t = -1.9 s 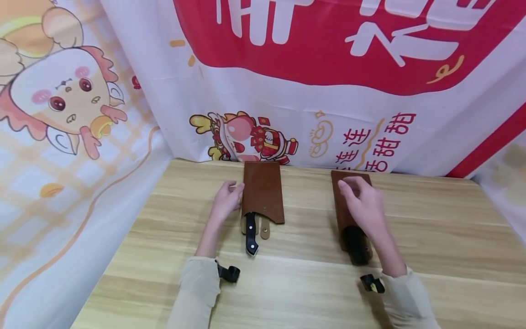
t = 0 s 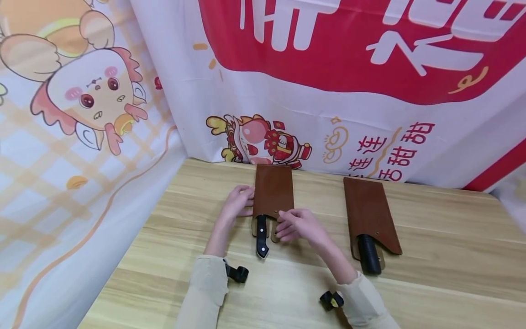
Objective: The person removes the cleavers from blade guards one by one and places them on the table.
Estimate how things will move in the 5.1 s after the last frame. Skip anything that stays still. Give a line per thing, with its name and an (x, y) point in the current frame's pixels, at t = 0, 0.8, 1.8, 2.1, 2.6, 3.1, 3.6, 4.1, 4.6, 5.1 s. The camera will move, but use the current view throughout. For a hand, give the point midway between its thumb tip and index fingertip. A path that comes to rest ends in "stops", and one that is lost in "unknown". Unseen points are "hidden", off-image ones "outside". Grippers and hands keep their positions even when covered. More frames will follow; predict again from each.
silver cleaver with riveted black handle: (261, 231) (261, 231) (261, 231) (265, 231) (269, 231) (278, 226) (279, 218) (294, 198) (318, 185) (320, 184)
brown leather blade guard: (274, 193) (274, 193) (274, 193) (274, 193) (277, 194) (276, 191) (261, 179) (258, 169) (269, 169) (271, 169)
left hand: (249, 187) (250, 188) (251, 189) (251, 190) (257, 193) (256, 187) (237, 175) (234, 172) (251, 179) (253, 179)
right hand: (274, 216) (271, 219) (265, 229) (264, 231) (266, 235) (274, 231) (279, 223) (302, 198) (336, 181) (342, 181)

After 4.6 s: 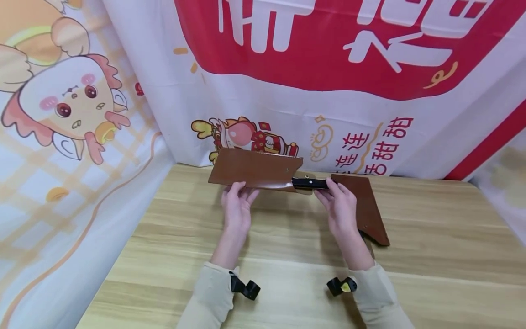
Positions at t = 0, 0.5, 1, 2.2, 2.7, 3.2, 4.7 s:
silver cleaver with riveted black handle: (305, 184) (307, 182) (308, 183) (303, 176) (308, 172) (310, 171) (315, 170)
brown leather blade guard: (256, 170) (258, 169) (260, 170) (253, 169) (241, 166) (232, 166) (221, 168)
left hand: (238, 181) (240, 180) (241, 181) (233, 179) (221, 177) (212, 176) (201, 177)
right hand: (322, 179) (328, 178) (333, 179) (333, 177) (348, 175) (352, 175) (364, 174)

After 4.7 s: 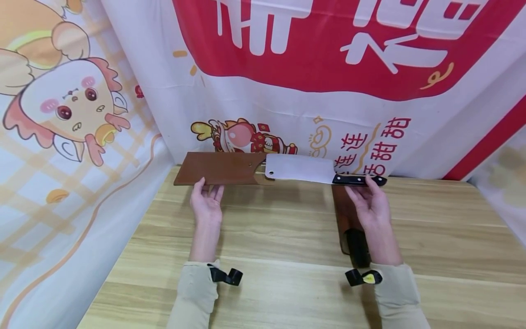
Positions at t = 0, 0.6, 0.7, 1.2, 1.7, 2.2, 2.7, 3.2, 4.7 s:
silver cleaver with riveted black handle: (314, 170) (317, 166) (316, 165) (306, 172) (303, 178) (299, 185) (306, 192) (301, 200) (300, 206)
brown leather blade guard: (220, 169) (220, 171) (221, 171) (225, 174) (234, 180) (243, 189) (247, 196) (252, 200) (257, 205)
left hand: (200, 178) (199, 178) (198, 177) (200, 174) (207, 170) (218, 171) (229, 175) (237, 177) (259, 173)
right hand: (362, 174) (368, 174) (365, 175) (352, 184) unknown

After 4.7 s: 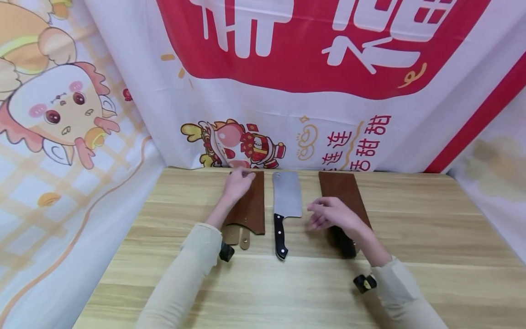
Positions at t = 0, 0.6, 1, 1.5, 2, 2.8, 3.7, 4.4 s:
black-bladed cleaver: (344, 241) (344, 241) (344, 241) (344, 241) (344, 241) (344, 241) (347, 237) (347, 227)
left hand: (249, 172) (291, 179) (311, 190) (319, 197) (320, 200) (323, 201) (325, 203) (329, 197)
right hand: (304, 208) (342, 209) (355, 211) (353, 216) (350, 219) (344, 227) (340, 236) (340, 226)

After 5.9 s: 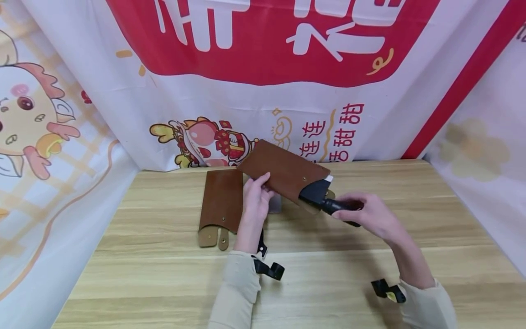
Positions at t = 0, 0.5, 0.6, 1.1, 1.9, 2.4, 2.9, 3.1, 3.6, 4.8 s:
black-bladed cleaver: (319, 196) (325, 178) (326, 178) (328, 180) (330, 177) (330, 173) (327, 175) (329, 174) (335, 172) (327, 172)
brown leather blade guard: (284, 172) (276, 170) (276, 170) (278, 171) (281, 171) (260, 167) (258, 167) (254, 166) (244, 166) (277, 173)
left hand: (263, 171) (262, 171) (264, 171) (259, 173) (252, 173) (246, 169) (247, 170) (244, 169) (234, 170) (266, 172)
right hand: (328, 207) (354, 178) (355, 180) (353, 182) (358, 179) (365, 178) (361, 177) (367, 176) (383, 176) (359, 188)

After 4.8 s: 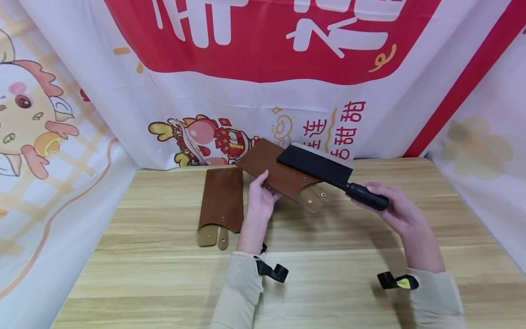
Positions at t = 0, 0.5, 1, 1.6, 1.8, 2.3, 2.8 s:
black-bladed cleaver: (327, 171) (325, 178) (344, 169) (355, 174) (353, 177) (352, 182) (351, 187)
brown leather blade guard: (277, 172) (279, 169) (294, 172) (303, 183) (306, 188) (310, 196) (310, 197)
left hand: (266, 171) (269, 168) (279, 175) (285, 178) (289, 181) (291, 184) (292, 187)
right hand: (360, 187) (344, 202) (356, 194) (359, 194) (358, 195) (354, 198) (352, 203)

